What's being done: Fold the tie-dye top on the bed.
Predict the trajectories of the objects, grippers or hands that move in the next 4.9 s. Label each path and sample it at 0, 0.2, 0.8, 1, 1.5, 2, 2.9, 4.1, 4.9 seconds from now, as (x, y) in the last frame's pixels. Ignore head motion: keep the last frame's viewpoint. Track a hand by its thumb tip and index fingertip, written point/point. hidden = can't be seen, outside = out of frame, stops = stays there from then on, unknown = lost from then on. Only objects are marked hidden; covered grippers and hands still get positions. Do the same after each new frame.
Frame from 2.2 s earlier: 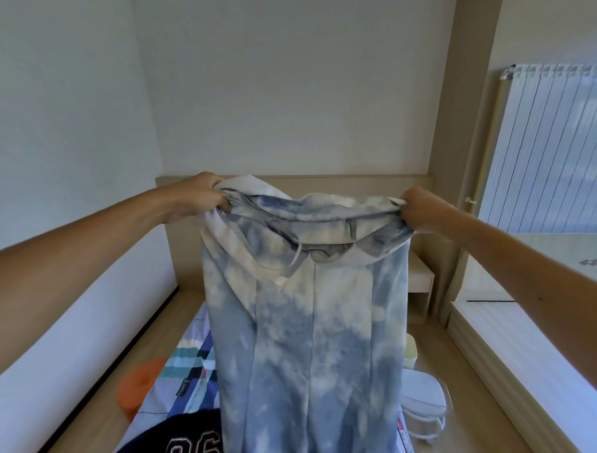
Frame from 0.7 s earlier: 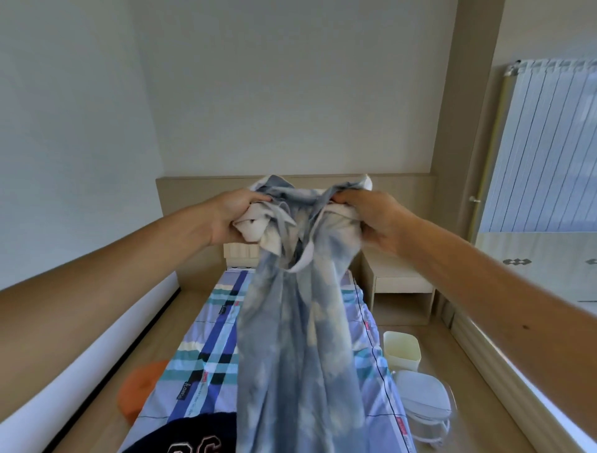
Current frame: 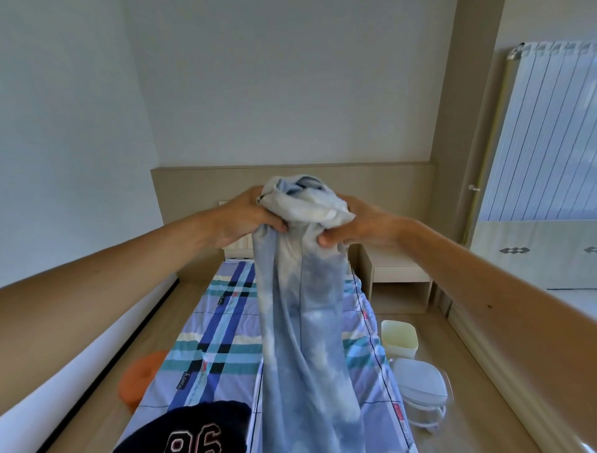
blue and white tie-dye top: (304, 322) (302, 333) (299, 265) (300, 245) (317, 438) outside outside outside outside
left hand: (286, 233)/(302, 205) (286, 246)/(295, 231) (280, 168)/(283, 159) (280, 177)/(281, 167) (293, 445)/(286, 438) outside outside outside/(303, 449) outside
right hand: (322, 249)/(309, 216) (330, 249)/(325, 246) (327, 161)/(316, 160) (332, 168)/(327, 164) (339, 431)/(346, 430) outside outside outside outside

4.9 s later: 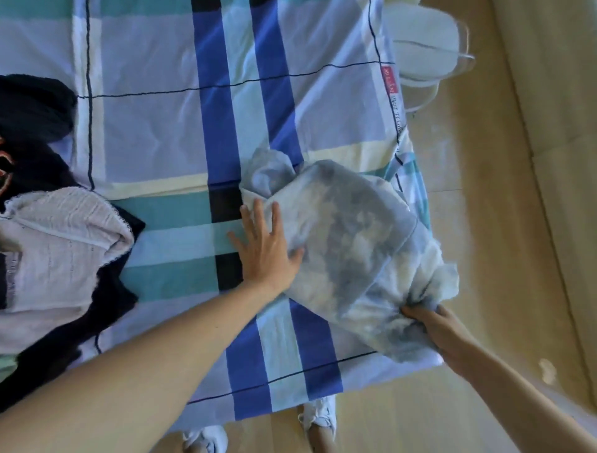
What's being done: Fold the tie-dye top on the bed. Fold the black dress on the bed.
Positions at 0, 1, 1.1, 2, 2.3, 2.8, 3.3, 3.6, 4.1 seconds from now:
blue and white tie-dye top: (347, 252) (359, 255) (359, 255) (359, 255) (359, 255) (359, 255) (359, 255) hidden hidden
black dress with beige sleeves: (56, 271) (56, 271) (56, 271) (56, 271) outside outside hidden hidden hidden
left hand: (303, 246)/(273, 203) (349, 199)/(355, 159) (367, 224)/(373, 185) (66, 222)/(38, 176) (15, 276)/outside outside unknown
right hand: (397, 312)/(404, 306) (399, 276)/(445, 236) (376, 281)/(405, 236) (167, 253)/(184, 199) (67, 281)/(72, 209) outside unknown

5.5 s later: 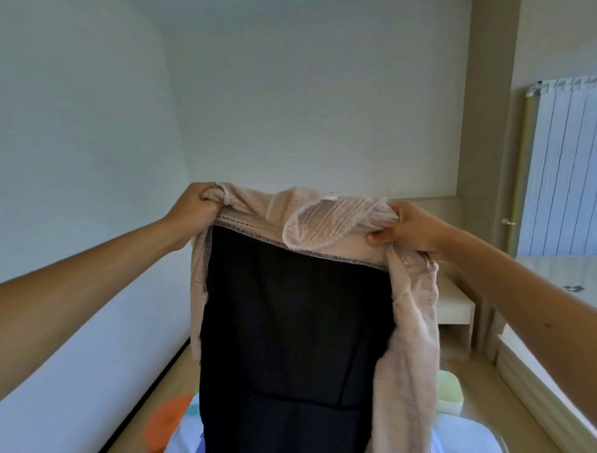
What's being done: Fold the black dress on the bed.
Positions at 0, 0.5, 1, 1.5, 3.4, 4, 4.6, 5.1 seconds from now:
black dress with beige sleeves: (308, 322) (324, 339) (363, 311) (350, 297) (352, 409) (303, 452) outside outside
left hand: (219, 208)/(238, 207) (291, 239)/(298, 222) (350, 192)/(354, 187) (317, 174)/(321, 174) (246, 392)/(243, 382) (287, 374)/(282, 362) outside outside
right hand: (371, 242)/(368, 229) (341, 189)/(344, 210) (388, 185)/(382, 180) (390, 214)/(383, 211) (384, 332)/(381, 334) (346, 386)/(361, 365) outside (418, 436)/(417, 433)

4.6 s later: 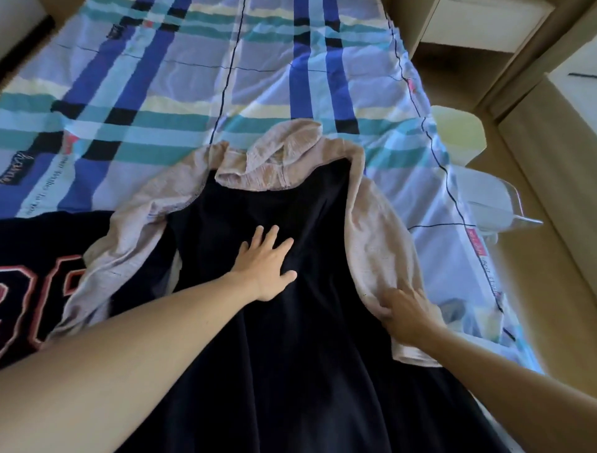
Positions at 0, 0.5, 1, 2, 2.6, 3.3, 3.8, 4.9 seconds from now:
black dress with beige sleeves: (294, 322) (307, 314) (314, 298) (289, 310) (279, 284) (296, 287) (295, 278) (294, 323)
left hand: (294, 270)/(289, 234) (299, 281)/(298, 229) (298, 284)/(297, 229) (118, 247)/(117, 247) (170, 129)/(172, 132) (233, 230)/(241, 180) (232, 233)/(248, 180) (251, 220)/(276, 145)
right hand: (383, 319)/(385, 307) (482, 178)/(466, 175) (336, 94)/(333, 125) (136, 261)/(153, 247) (258, 126)/(241, 128) (317, 185)/(303, 149) (323, 187)/(318, 134) (336, 235)/(296, 218)

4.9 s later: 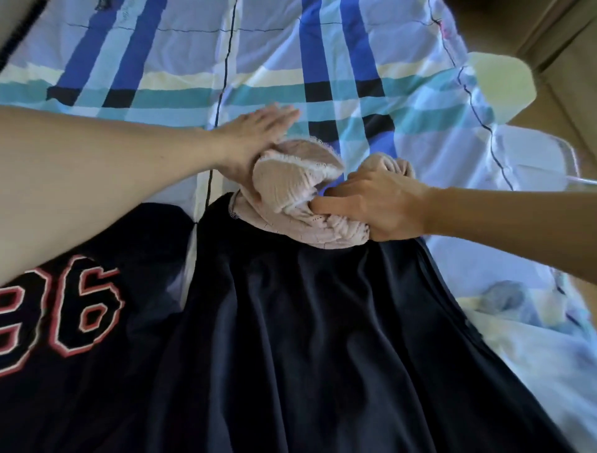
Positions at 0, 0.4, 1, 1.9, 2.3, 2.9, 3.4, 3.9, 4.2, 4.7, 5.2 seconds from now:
black dress with beige sleeves: (322, 318) (343, 364) outside outside outside outside outside outside outside outside outside
left hand: (267, 205)/(290, 115) (299, 202)/(275, 183) (255, 306)/(263, 288) (280, 451)/(279, 405) (266, 406)/(252, 359) (219, 362)/(223, 342) outside outside/(342, 443) outside (166, 424)/(205, 422) (194, 418)/(193, 416)
right hand: (366, 217)/(318, 200) (420, 201)/(388, 168) (453, 335)/(456, 304) outside/(445, 411) (405, 375)/(382, 287) (459, 339)/(461, 320) outside (451, 441)/(457, 386) outside/(481, 434) outside outside

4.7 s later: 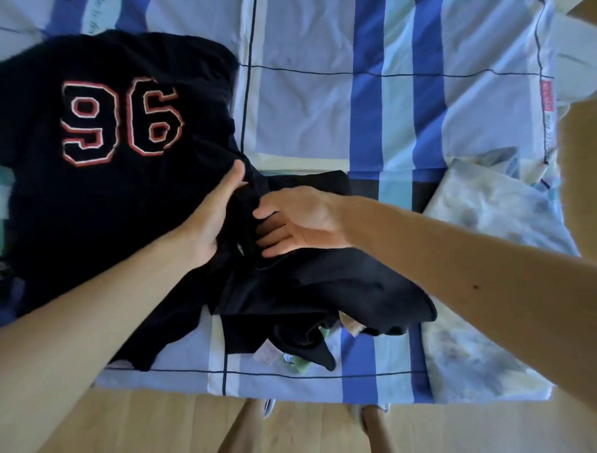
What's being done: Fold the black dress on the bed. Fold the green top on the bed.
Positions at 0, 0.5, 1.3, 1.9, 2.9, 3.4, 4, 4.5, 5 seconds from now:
black dress with beige sleeves: (312, 266) (306, 263) (293, 282) (283, 282) (526, 310) (513, 304) stops
light green top: (297, 362) (297, 362) (297, 362) (297, 362) (297, 362) (297, 362) (299, 277) (340, 233) hidden
left hand: (249, 160)/(263, 188) (249, 198)/(247, 199) (271, 243)/(259, 201) (240, 221)/(227, 211) (514, 255)/(480, 247) (498, 293)/(516, 246) (307, 295)/(340, 235) (385, 120)/(391, 85) unknown
right hand: (256, 221)/(250, 219) (354, 276)/(369, 262) (323, 278)/(352, 231) (294, 282)/(300, 244) (577, 295)/(584, 272) (507, 315)/(546, 269) (347, 301)/(368, 248) (426, 237)/(485, 75) unknown

